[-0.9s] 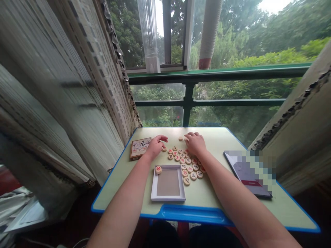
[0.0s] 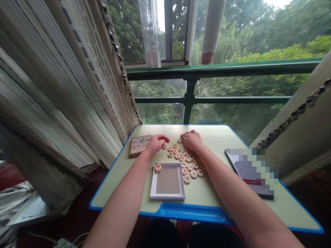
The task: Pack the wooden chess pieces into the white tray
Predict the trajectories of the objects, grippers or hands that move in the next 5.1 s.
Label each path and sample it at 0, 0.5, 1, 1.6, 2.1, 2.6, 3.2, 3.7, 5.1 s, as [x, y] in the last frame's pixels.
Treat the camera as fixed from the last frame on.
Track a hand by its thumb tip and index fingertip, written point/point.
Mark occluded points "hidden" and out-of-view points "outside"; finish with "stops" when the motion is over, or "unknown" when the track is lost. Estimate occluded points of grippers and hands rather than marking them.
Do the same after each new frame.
left hand: [165, 142]/[170, 141] [166, 143]/[170, 141] [176, 150]/[177, 150] [171, 144]/[172, 142] [173, 152]/[168, 155] [175, 166]/[170, 165] [178, 165]/[173, 163] [176, 164]/[173, 164] [172, 150]/[175, 149]
right hand: [182, 138]/[181, 138] [188, 138]/[187, 139] [209, 146]/[204, 143] [200, 147]/[195, 145] [201, 150]/[196, 148] [200, 154]/[196, 154] [193, 168]/[194, 164] [196, 160]/[190, 156] [189, 150]/[183, 147]

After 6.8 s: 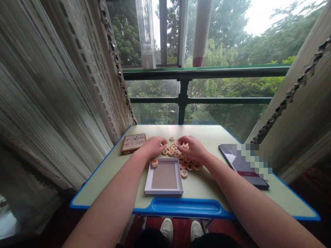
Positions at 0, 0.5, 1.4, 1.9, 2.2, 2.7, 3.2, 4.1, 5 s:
white square tray: [164, 176] [164, 176] [169, 179] [169, 182] [170, 184] [168, 186] [168, 184] stops
round wooden chess piece with red character: [155, 163] [155, 163] [155, 163] [157, 173] [156, 171] [154, 167] stops
left hand: [165, 146]/[167, 143] [163, 146]/[166, 147] [160, 159]/[161, 160] [163, 163]/[164, 162] [163, 164]/[163, 163] [164, 161]/[161, 162] [164, 160]/[162, 160] stops
right hand: [178, 146]/[178, 143] [179, 147]/[179, 145] [173, 178]/[170, 175] [160, 175]/[163, 170] [159, 172]/[163, 171] [155, 167]/[158, 159] [155, 166]/[160, 164] [157, 168]/[158, 162] [160, 168]/[160, 162]

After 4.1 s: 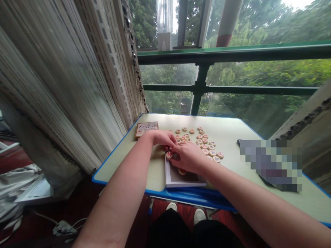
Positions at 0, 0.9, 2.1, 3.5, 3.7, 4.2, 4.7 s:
round wooden chess piece with red character: [182, 171] [182, 171] [182, 171] [170, 163] stops
left hand: [177, 151]/[176, 151] [176, 151]/[176, 152] [175, 150]/[176, 152] [169, 141]/[171, 144] stops
right hand: [171, 157]/[171, 152] [175, 157]/[174, 151] [171, 155]/[173, 149] [177, 160]/[180, 161] [176, 158]/[179, 160] [170, 161]/[174, 159] [172, 154]/[172, 152]

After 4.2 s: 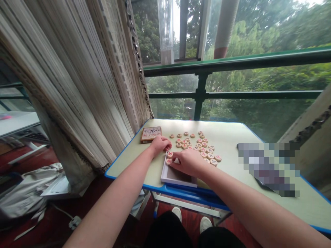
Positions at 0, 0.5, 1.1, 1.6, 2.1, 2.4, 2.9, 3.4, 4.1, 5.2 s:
left hand: [170, 143]/[172, 146] [170, 143]/[172, 146] [170, 145]/[172, 149] [170, 144]/[172, 147] [168, 143]/[170, 146] [168, 143]/[170, 145] [168, 143]/[170, 146] [166, 144]/[168, 146] [172, 146]/[178, 144] [180, 155]/[179, 154]
right hand: [169, 161]/[174, 160] [172, 155]/[172, 153] [199, 137]/[197, 140] [184, 147]/[182, 146] [189, 152]/[186, 151] [189, 146]/[190, 147] [215, 147]/[211, 142] [212, 144]/[207, 142] [200, 141]/[198, 142] [192, 140]/[189, 140]

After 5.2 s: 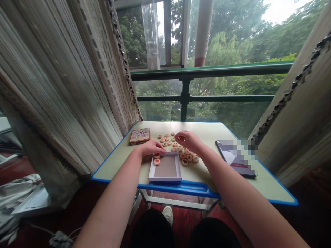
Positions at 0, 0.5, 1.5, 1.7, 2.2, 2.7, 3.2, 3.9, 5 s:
round wooden chess piece with red character: [177, 138] [168, 158] [163, 164] [163, 164] [158, 160] [158, 160] [162, 152] stops
left hand: [166, 153]/[165, 153] [166, 153]/[166, 153] [166, 153]/[165, 152] [165, 152]/[165, 152] [162, 152]/[164, 153] [163, 152]/[165, 153] [164, 153]/[165, 154] [164, 142]/[166, 142] [166, 141]/[167, 135]
right hand: [176, 140]/[174, 139] [168, 161]/[167, 159] [167, 166]/[169, 164] [164, 165]/[168, 164] [160, 162]/[158, 160] [164, 161]/[162, 158] [162, 160]/[163, 159] [168, 151]/[169, 151] [169, 141]/[167, 136]

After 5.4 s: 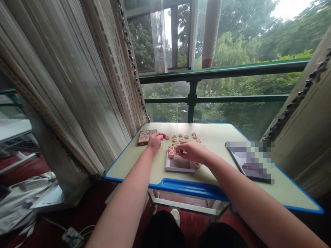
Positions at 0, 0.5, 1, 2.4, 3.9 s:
round wooden chess piece with red character: [177, 150] [176, 159] [174, 160] [171, 161] [171, 161]
left hand: [163, 138]/[167, 136] [163, 142]/[166, 142] [164, 145]/[168, 146] [164, 146]/[169, 147] [166, 147]/[170, 149]
right hand: [180, 153]/[177, 153] [177, 160]/[180, 159] [176, 163]/[177, 160] [177, 155]/[173, 154] [200, 133]/[198, 135]

